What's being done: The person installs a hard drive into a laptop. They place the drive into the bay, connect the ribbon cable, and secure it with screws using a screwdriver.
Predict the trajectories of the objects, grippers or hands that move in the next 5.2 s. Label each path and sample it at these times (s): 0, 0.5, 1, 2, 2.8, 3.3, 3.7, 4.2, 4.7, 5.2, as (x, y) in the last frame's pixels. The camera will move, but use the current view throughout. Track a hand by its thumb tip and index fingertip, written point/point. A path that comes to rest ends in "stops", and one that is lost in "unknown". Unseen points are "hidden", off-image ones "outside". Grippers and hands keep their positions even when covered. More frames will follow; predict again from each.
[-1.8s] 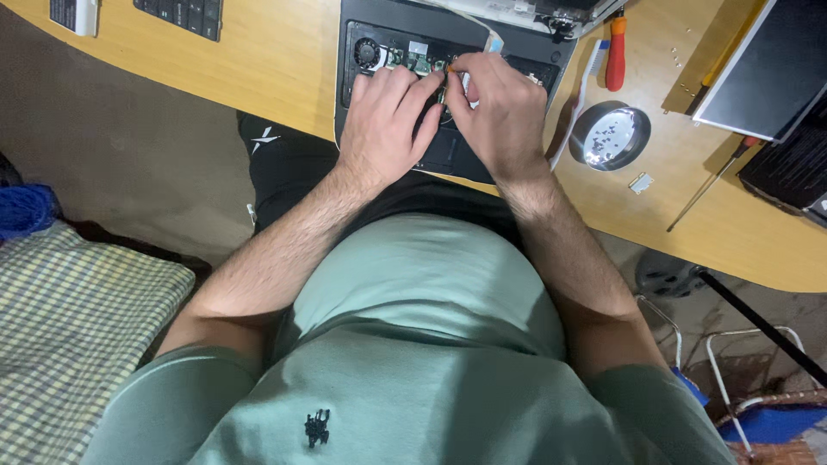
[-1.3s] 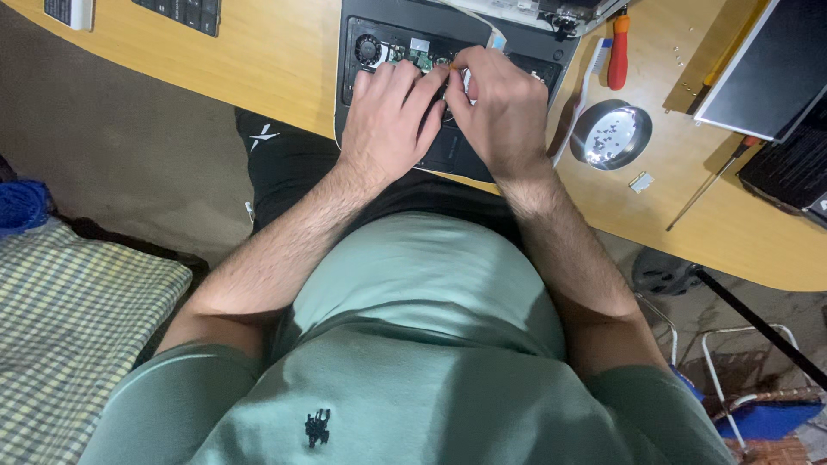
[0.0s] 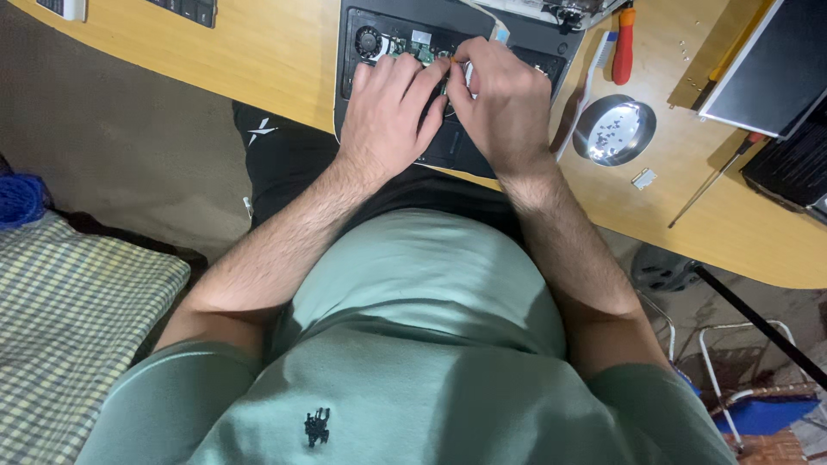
red and orange screwdriver: (624, 40) (624, 40) (624, 40) (624, 40) (635, 35) (657, 66) (492, 66) (504, 65) stops
right hand: (460, 61)/(459, 65) (459, 61)/(455, 61) (459, 61)/(457, 61) (462, 61)/(459, 61) (627, 72)/(642, 51) (661, 81)/(645, 73) (486, 62)/(486, 53) (488, 61)/(478, 54) stops

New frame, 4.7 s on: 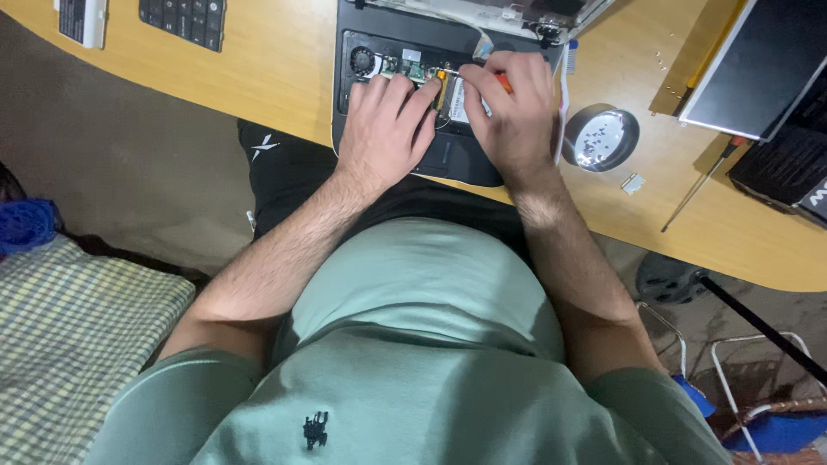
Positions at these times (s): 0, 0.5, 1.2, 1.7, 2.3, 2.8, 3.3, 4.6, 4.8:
red and orange screwdriver: (491, 79) (491, 79) (490, 81) (491, 82) (496, 83) (509, 144) (550, 200) (585, 182) (584, 185)
left hand: (431, 111)/(436, 82) (431, 111)/(436, 82) (433, 112)/(435, 83) (431, 110)/(434, 82) (433, 113)/(435, 83) (436, 110)/(449, 80) (434, 108)/(444, 73) (431, 124)/(428, 122) (431, 125)/(430, 123)
right hand: (472, 72)/(465, 68) (472, 72)/(465, 68) (469, 75)/(463, 71) (471, 73)/(464, 71) (470, 77)/(466, 73) (488, 135)/(484, 130) (543, 197)/(548, 179) (584, 188)/(583, 190) (581, 189)/(581, 192)

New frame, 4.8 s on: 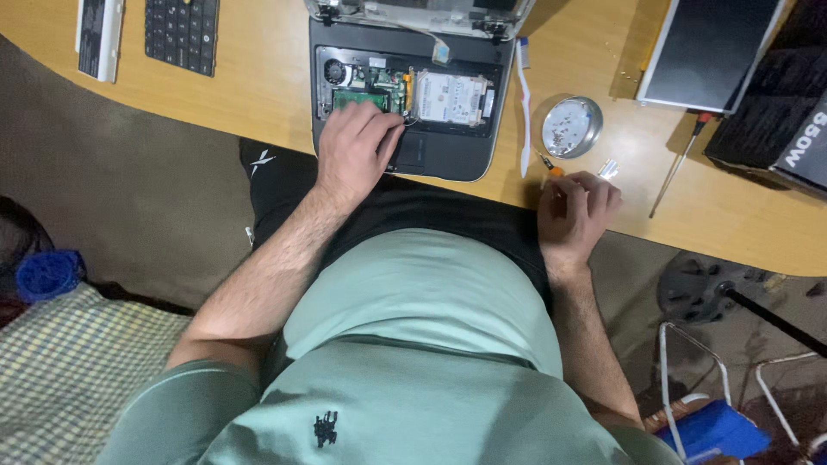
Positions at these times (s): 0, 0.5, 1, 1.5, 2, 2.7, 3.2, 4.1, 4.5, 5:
small silver metal bracket: (609, 169) (609, 169) (539, 154) (456, 135) (400, 104) stops
left hand: (401, 124)/(400, 122) (389, 124)/(386, 123) (392, 125)/(392, 119) (390, 123)/(384, 122) (384, 119)/(378, 119) (384, 118)/(377, 122) (384, 120)/(380, 121) (389, 131)/(403, 107) (388, 125)/(396, 107) (387, 124)/(396, 107)
right hand: (556, 178)/(555, 179) (575, 173)/(570, 169) (611, 171)/(620, 162) (458, 140)/(461, 128) (410, 100)/(407, 100) (404, 100)/(401, 101) (423, 90)/(424, 95) (427, 126)/(421, 116) (428, 127)/(442, 133) (418, 127)/(411, 98)

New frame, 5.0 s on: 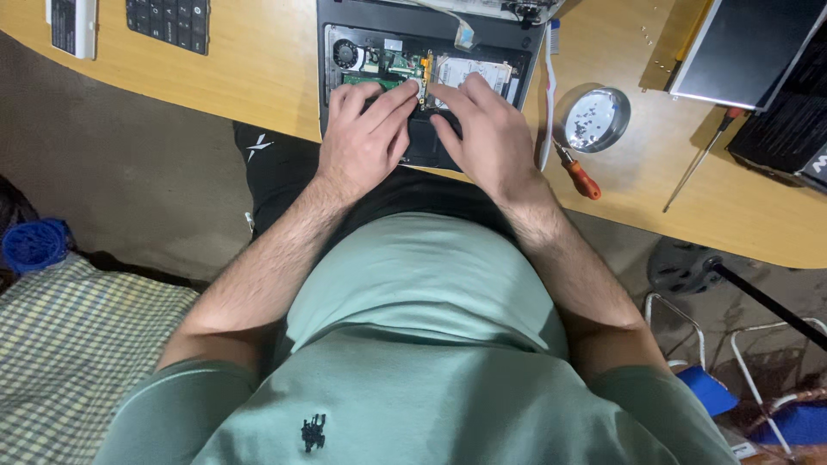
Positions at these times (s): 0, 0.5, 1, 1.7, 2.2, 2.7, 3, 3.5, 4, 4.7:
red and orange screwdriver: (579, 174) (579, 174) (579, 174) (593, 186) (659, 155) (657, 158) (657, 166) (642, 159) (635, 156) (650, 159)
right hand: (437, 117)/(431, 86) (434, 123)/(427, 87) (501, 159)/(503, 150) (591, 191)/(609, 183) (663, 151)/(676, 154) (645, 142)/(669, 154) (646, 149)/(668, 161) (624, 141)/(654, 154) (618, 139)/(647, 152) (638, 141)/(662, 157)

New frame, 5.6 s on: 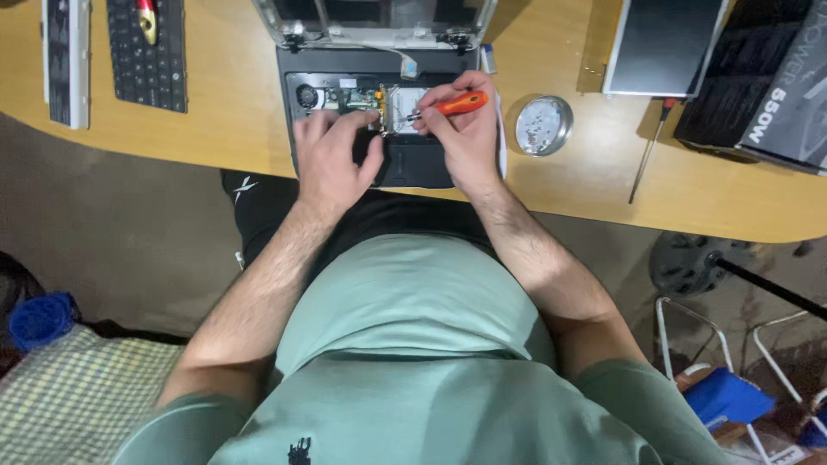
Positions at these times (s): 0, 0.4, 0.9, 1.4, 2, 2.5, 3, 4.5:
red and orange screwdriver: (450, 107) (436, 115) (431, 109) (429, 108) (428, 110) (427, 116) stops
right hand: (425, 110)/(455, 91) (413, 120)/(444, 97) (410, 112)/(442, 96) (404, 109)/(436, 95) (405, 114)/(434, 99) (402, 121)/(431, 105) stops

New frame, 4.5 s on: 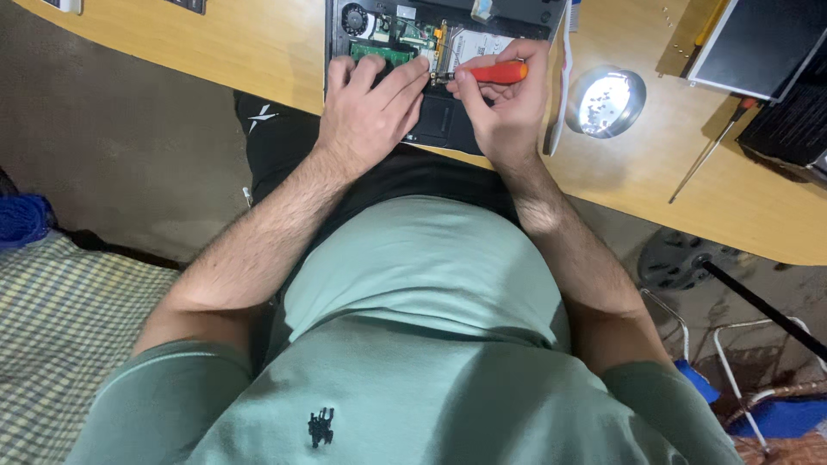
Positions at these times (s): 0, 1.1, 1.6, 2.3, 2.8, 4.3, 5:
red and orange screwdriver: (488, 74) (487, 74) (484, 77) (486, 76) (483, 82) (469, 79) (448, 75)
right hand: (457, 73)/(497, 62) (457, 74)/(495, 63) (456, 77)/(491, 67) (457, 76)/(493, 68) (455, 78)/(488, 72) (450, 87)/(468, 61) (447, 69)/(448, 74)

